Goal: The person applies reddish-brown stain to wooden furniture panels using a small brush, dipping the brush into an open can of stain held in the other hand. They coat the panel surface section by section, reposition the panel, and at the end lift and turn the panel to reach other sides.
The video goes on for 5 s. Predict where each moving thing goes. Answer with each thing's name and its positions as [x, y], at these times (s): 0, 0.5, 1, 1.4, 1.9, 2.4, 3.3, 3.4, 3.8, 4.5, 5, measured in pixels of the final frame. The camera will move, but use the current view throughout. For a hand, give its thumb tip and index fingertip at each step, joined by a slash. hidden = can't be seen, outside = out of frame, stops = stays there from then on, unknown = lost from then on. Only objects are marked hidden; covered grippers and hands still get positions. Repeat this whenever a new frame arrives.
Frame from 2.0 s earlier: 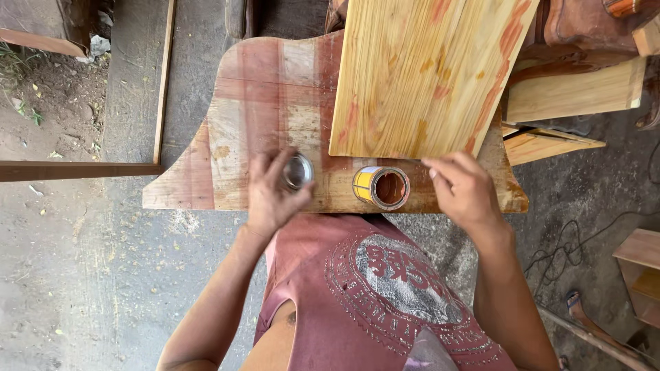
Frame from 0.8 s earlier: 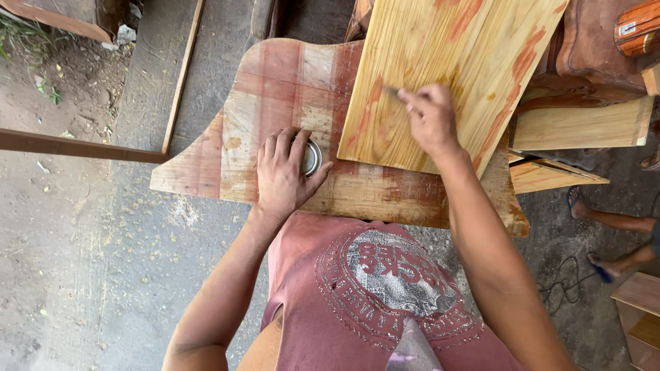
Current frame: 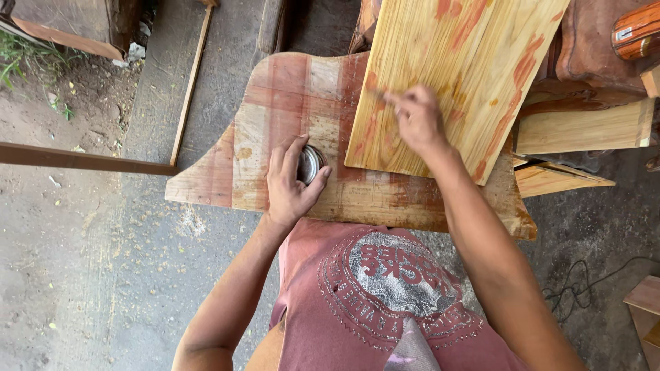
small yellow can: [316, 165] [310, 168] [319, 169] [322, 171] [320, 170] [314, 164] [282, 181] [283, 181] [336, 212] [490, 362] outside
round metal lid: [307, 165] [295, 157] [316, 168] [318, 170] [315, 169] [303, 164] [286, 178] [287, 178] [343, 208] outside outside
small knife with dark handle: [384, 96] [335, 167] [374, 105] [402, 61] [380, 132] [340, 175] [284, 162] [293, 160] [358, 211] [515, 349] outside
left hand: [327, 168]/[304, 135] [310, 159]/[300, 128] [333, 179]/[324, 144] [330, 176]/[323, 146] [334, 180]/[319, 142] [325, 176]/[303, 136] [307, 191]/[283, 166] [309, 189]/[284, 165] [352, 228]/[339, 187] [498, 359]/[506, 346] [555, 328]/[542, 323]
right hand: [395, 107]/[385, 100] [350, 173]/[333, 170] [426, 85]/[415, 78] [412, 77]/[405, 63] [388, 138]/[382, 138] [351, 171]/[348, 172] [285, 169]/[284, 148] [285, 167]/[290, 147] [331, 238]/[353, 177] outside outside

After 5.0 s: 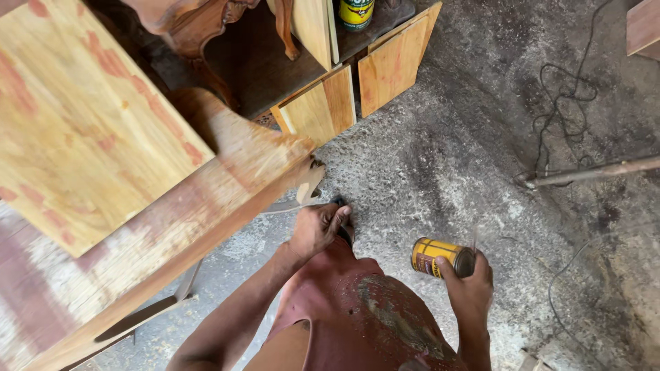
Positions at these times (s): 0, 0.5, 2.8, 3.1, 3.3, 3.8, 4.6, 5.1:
small yellow can: [442, 259] [421, 146] [263, 63] stops
round metal lid: [465, 262] [439, 136] [259, 54] stops
small knife with dark handle: [474, 243] [439, 114] [259, 48] stops
pale wooden panel with reddish patches: [82, 124] [82, 124] hidden hidden hidden [370, 21] [429, 69] [411, 41]
left hand: [346, 210]/[341, 214] [335, 127]/[333, 91] unknown
right hand: [441, 261]/[472, 251] [419, 142]/[444, 119] [348, 132]/[349, 113] [388, 134]/[387, 116] [422, 136]/[420, 118] [514, 152]/[514, 139] [566, 84]/[567, 83] [543, 69]/[541, 69]

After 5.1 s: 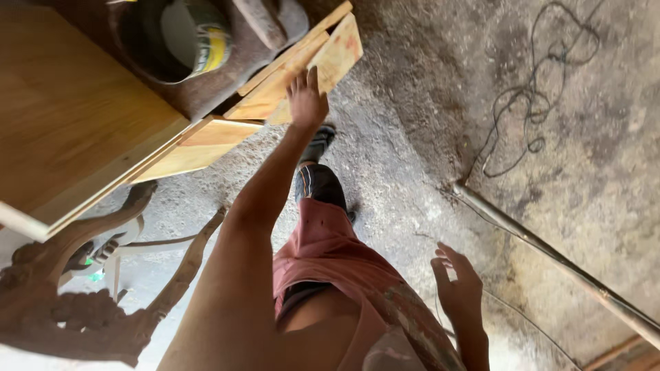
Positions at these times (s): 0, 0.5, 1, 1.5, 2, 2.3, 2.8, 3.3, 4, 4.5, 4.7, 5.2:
small knife with dark handle: [55, 171] [55, 171] [55, 171] [55, 171] [55, 171] [55, 171] [55, 148] [83, 351] outside outside outside outside
left hand: [324, 86]/[312, 55] [271, 211]/[309, 178] [250, 369]/[254, 301] outside outside outside outside outside outside outside outside outside
right hand: [435, 261]/[440, 245] [411, 238]/[411, 220] [385, 259]/[376, 244] [251, 323]/[238, 315] [162, 304]/[146, 298] [85, 219]/[89, 211] [71, 156]/[54, 141] [93, 352]/[76, 356] outside outside outside outside

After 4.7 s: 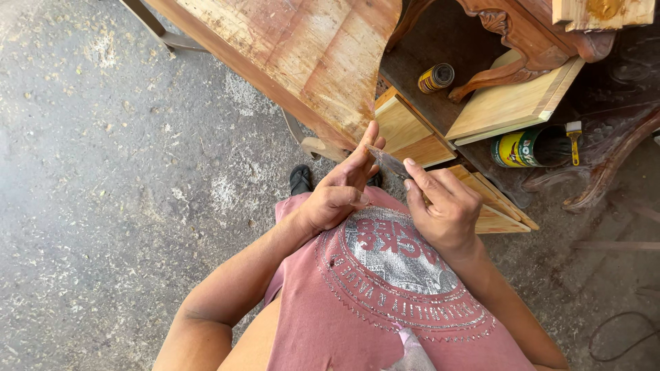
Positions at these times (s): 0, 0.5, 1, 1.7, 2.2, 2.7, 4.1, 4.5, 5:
small knife with dark handle: [395, 166] [393, 157] [397, 119] [481, 160] [471, 211] [459, 224] [459, 252] [432, 222] [385, 170]
two-tone wooden panel: [410, 132] [410, 132] [410, 132] [410, 132] [410, 132] [410, 132] [444, 197] [297, 134] [297, 92]
left hand: [355, 206]/[375, 128] [355, 206]/[384, 130] [361, 189]/[389, 125] [302, 117]/[276, 88] [354, 174]/[352, 183] [415, 167]/[414, 143] [373, 199]/[368, 189] [209, 139]/[212, 134] [207, 49]/[197, 54]
right hand: [409, 183]/[408, 160] [408, 176]/[410, 151] [414, 140]/[414, 116] [478, 176]/[487, 165] [473, 227]/[479, 222] [463, 237]/[465, 230] [456, 256]/[455, 257] [414, 229]/[414, 228] [385, 176]/[387, 175]

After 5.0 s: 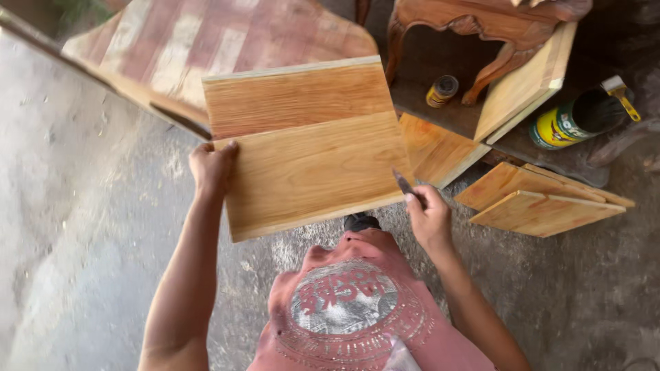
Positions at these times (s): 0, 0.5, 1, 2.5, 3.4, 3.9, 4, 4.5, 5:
small knife with dark handle: [407, 189] [379, 180] [352, 215] [336, 223] outside outside outside outside outside
two-tone wooden panel: [307, 146] [327, 108] [321, 106] [318, 106] [332, 117] stops
left hand: [232, 138]/[227, 144] [280, 93]/[268, 75] [306, 172]/[334, 157] [290, 156]/[304, 133] [350, 316]/[342, 310] [352, 318]/[332, 309] [355, 316]/[336, 307] [362, 334]/[365, 332] [359, 340]/[362, 333]
right hand: [409, 194]/[411, 192] [380, 191]/[385, 195] [348, 224]/[351, 228] [329, 230]/[330, 235] outside outside outside outside outside

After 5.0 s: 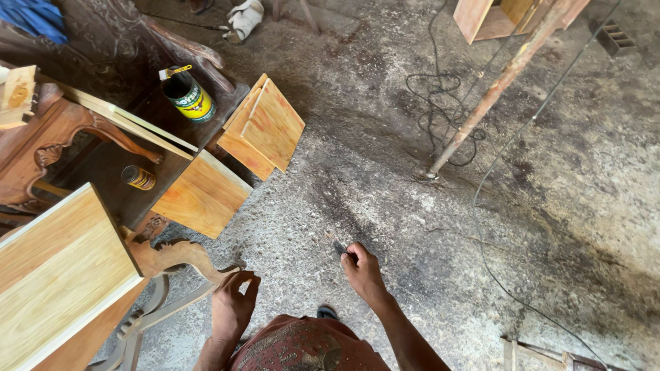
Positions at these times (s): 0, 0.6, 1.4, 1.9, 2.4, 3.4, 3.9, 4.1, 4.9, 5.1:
small yellow can: [138, 177] [138, 177] [138, 177] [138, 177] [138, 177] [138, 177] [138, 177] [138, 177] [150, 194] [153, 193]
small knife with dark handle: [341, 249] [328, 250] [230, 274] [171, 264] [150, 235] [135, 212] [128, 201] [137, 189] hidden hidden
two-tone wooden panel: [57, 273] [57, 273] [57, 273] [50, 278] [46, 285] [43, 288] [48, 289] [39, 288] [45, 272] [48, 277]
left hand: [256, 279]/[252, 276] [249, 287]/[245, 284] [117, 361]/[101, 356] [52, 356]/outside outside [80, 342]/[47, 344] [69, 349]/[34, 358] [129, 302]/[91, 316] [145, 290]/[117, 294] [153, 291]/[122, 288]
right hand: [343, 255]/[348, 258] [331, 255]/[336, 257] [233, 283]/[238, 280] [175, 267]/[177, 263] [155, 238]/[158, 234] [150, 285]/[142, 285] [137, 203]/[134, 198] [140, 188]/[140, 186] [141, 199]/[129, 178] [143, 194]/[133, 175]

